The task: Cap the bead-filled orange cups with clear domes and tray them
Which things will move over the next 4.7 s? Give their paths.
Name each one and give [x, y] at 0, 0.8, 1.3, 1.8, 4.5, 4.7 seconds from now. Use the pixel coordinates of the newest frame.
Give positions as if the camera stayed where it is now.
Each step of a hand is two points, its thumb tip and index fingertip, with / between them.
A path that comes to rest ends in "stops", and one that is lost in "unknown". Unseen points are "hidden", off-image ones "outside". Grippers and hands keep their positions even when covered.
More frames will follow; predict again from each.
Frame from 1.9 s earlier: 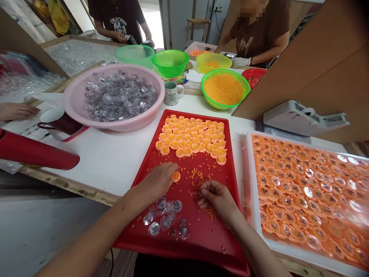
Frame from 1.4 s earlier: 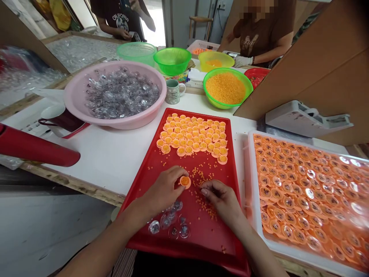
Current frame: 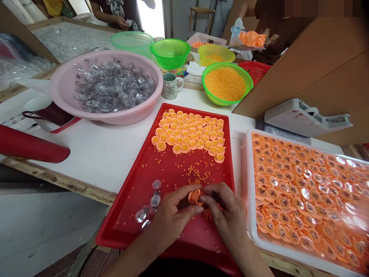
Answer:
orange bead-filled cup: [195, 197] [199, 195] [205, 183] [232, 186] hidden hidden
orange bead-filled cup: [185, 148] [185, 148] hidden hidden [189, 165] [192, 177]
left hand: [202, 203]/[206, 189] [196, 198]/[201, 187] unknown
right hand: [205, 195]/[202, 196] [206, 199]/[202, 191] [197, 190]/[201, 185] [220, 193]/[225, 191] unknown

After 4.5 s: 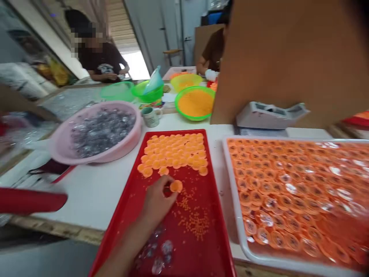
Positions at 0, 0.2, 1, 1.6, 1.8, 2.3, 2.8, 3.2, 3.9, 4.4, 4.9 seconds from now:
orange bead-filled cup: [176, 186] [173, 200] [149, 231] [128, 223] [121, 217] [124, 222] [132, 223] [137, 224] [155, 224] [167, 223] [169, 220]
clear plastic dome: hidden hidden hidden [163, 268] [163, 268] [163, 268] [170, 269] [171, 267] [179, 235] [182, 225] [181, 222]
left hand: [173, 189]/[172, 186] [175, 202]/[176, 197] [164, 233]/[165, 226] [143, 226]/[141, 214] [131, 221]/[132, 208] [136, 220]/[138, 212] [143, 219]/[145, 212] [147, 221]/[150, 213] [166, 222]/[169, 216] [172, 220]/[178, 212] [181, 226]/[180, 220]

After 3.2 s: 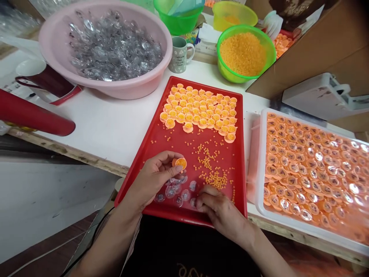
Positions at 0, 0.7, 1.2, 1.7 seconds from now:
orange bead-filled cup: [180, 164] [203, 169] [211, 172] [213, 170]
clear plastic dome: [194, 202] [216, 182] [214, 176] [215, 173]
left hand: [184, 165]/[183, 158] [206, 169]/[205, 165] [211, 169]/[212, 165] [221, 176]/[215, 171]
right hand: [203, 205]/[201, 215] [220, 181]/[219, 186] [219, 173]/[218, 181] [221, 171]/[220, 178]

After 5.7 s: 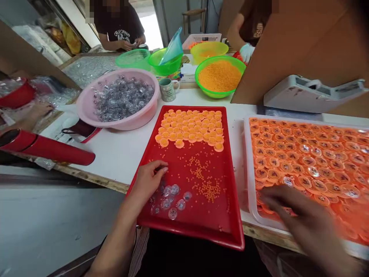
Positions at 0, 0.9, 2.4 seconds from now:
orange bead-filled cup: [164, 142] [161, 142] [193, 188]
left hand: [167, 167]/[169, 166] [160, 143]/[163, 146] [202, 193]/[208, 186]
right hand: [226, 181]/[224, 178] [196, 191]/[191, 195] [203, 190]/[195, 191]

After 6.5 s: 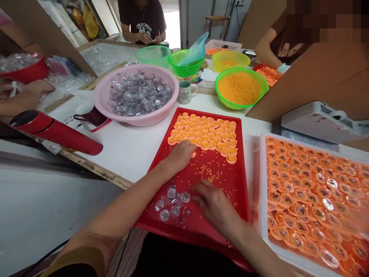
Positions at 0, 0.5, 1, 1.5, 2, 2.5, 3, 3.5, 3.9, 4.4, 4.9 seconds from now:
orange bead-filled cup: [192, 153] [186, 167] [181, 172] [193, 186] [206, 194] [208, 201] [211, 200] [213, 203] [216, 202] [218, 207] [217, 197]
clear plastic dome: hidden [205, 200] [200, 199] [212, 198] [217, 197] [212, 201] [215, 199] [216, 202] [219, 202] [220, 206] [220, 197]
left hand: [195, 154]/[194, 156] [186, 169]/[188, 167] [184, 176]/[183, 167] [197, 189]/[198, 179] [211, 197]/[212, 189] [212, 203]/[214, 201] [216, 203]/[221, 194] [216, 201]/[223, 199] [215, 201]/[225, 190] [214, 202]/[231, 192] [216, 200]/[221, 184]
right hand: [197, 195]/[191, 197] [208, 201]/[207, 209] [208, 202]/[200, 202] [217, 199]/[213, 194] [218, 194]/[216, 195] [217, 198]/[214, 200] [220, 199]/[221, 198] [223, 202]/[223, 203] [227, 204]/[224, 189] [228, 208]/[226, 201] [230, 201]/[227, 197]

